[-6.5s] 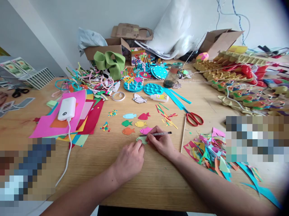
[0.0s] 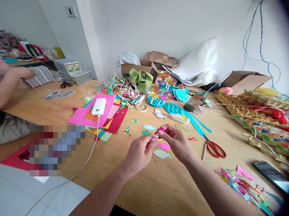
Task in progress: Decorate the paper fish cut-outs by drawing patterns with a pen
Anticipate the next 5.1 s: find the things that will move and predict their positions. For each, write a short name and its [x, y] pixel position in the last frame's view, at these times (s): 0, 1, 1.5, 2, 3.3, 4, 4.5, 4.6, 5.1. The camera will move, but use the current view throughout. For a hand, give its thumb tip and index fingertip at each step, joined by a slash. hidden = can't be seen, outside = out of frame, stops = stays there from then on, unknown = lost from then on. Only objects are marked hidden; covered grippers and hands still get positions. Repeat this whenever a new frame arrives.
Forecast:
white marker with pink cap: [157, 136] [154, 142] [146, 135] [145, 135] [138, 135] [155, 154] [152, 153] [136, 136] [144, 138]
white marker with red tip and black end: hidden hidden hidden hidden [160, 140] [168, 161] [166, 170] [177, 169] [184, 154]
red marker cap: hidden hidden hidden hidden [148, 138] [162, 157] [159, 164] [143, 144] [149, 148]
left hand: [155, 141]/[157, 144] [157, 143]/[156, 149] [147, 136]/[148, 143] [146, 134]/[148, 143] [148, 136]/[147, 136] [166, 159]/[163, 158] [160, 149]/[155, 156] [151, 138]/[147, 144] [154, 140]/[154, 145]
right hand: [158, 131]/[159, 133] [161, 132]/[154, 138] [142, 108]/[140, 108] [133, 104]/[133, 105] [170, 157]/[169, 156] [167, 162]/[164, 169] [168, 171]/[173, 183] [174, 171]/[178, 182] [187, 158]/[179, 151]

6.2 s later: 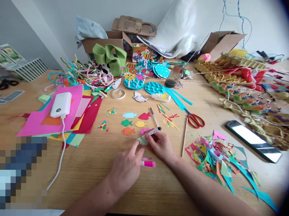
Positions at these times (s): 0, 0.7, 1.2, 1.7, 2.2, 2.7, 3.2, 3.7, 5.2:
left hand: [137, 156]/[144, 148] [134, 156]/[142, 151] [134, 156]/[141, 153] [134, 155]/[142, 148] [135, 156]/[142, 150] [135, 155]/[142, 149] [134, 155]/[142, 151] [134, 156]/[141, 151] [135, 156]/[141, 153]

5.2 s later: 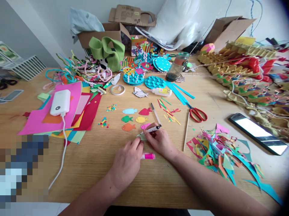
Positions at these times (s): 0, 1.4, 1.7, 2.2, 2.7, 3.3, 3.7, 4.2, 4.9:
white marker with pink cap: [144, 157] [143, 157] [141, 155] [140, 155] [123, 139] [120, 132] [115, 132] [120, 132] [124, 134]
white marker with red tip and black end: [152, 130] [163, 130] [165, 129] [165, 128] [165, 128] [166, 127] [167, 127] [166, 128] [161, 142]
red marker cap: hidden hidden hidden hidden hidden hidden [123, 131] [127, 133] [133, 136]
left hand: [136, 152]/[142, 149] [135, 151]/[143, 145] [131, 151]/[142, 146] [130, 152]/[141, 146] [138, 139]/[140, 142] [134, 134]/[127, 132] [133, 133]/[124, 131] [131, 131]/[131, 132] [135, 134]/[132, 134]
right hand: [145, 131]/[146, 134] [153, 129]/[155, 132] [155, 127]/[157, 131] [155, 127]/[157, 130] [154, 127]/[157, 129] [156, 125]/[158, 126] [158, 125]/[159, 124] [157, 126]/[158, 127] [156, 141]/[152, 139]

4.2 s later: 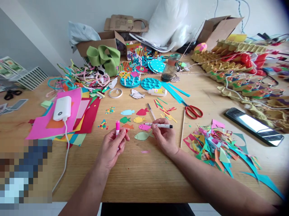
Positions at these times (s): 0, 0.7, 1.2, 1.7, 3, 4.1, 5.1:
white marker with pink cap: [117, 131] [122, 133] [125, 134] [119, 133] [115, 134] [125, 106] hidden
white marker with red tip and black end: [160, 125] [156, 139] [148, 141] [141, 140] [137, 145] [129, 106] hidden
red marker cap: [125, 133] [130, 135] [133, 139] [129, 137] [125, 139] [123, 96] hidden
left hand: [128, 130]/[129, 132] [132, 133]/[130, 134] [134, 135]/[134, 138] [130, 132]/[131, 133] [121, 129]/[125, 132] [122, 127]/[124, 124] [135, 138]/[138, 140]
right hand: [152, 124]/[154, 125] [151, 138]/[147, 136] [143, 142]/[140, 140] [141, 143]/[136, 138] [139, 148]/[135, 145] [124, 113]/[128, 118] [148, 110]/[155, 112]

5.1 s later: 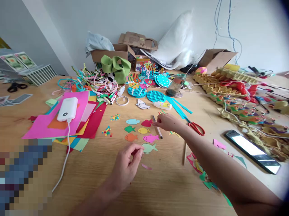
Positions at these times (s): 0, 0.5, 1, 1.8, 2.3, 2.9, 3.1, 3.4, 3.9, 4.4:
thin pen with black tip: [157, 127] [168, 128] [166, 129] [165, 133] [166, 142] [162, 142] stops
left hand: [143, 150]/[145, 152] [147, 160]/[150, 155] [148, 162]/[149, 153] stops
right hand: [154, 122]/[160, 125] [167, 124]/[164, 116] [165, 133]/[159, 132] [158, 136]/[158, 140] [151, 142]/[154, 143] stops

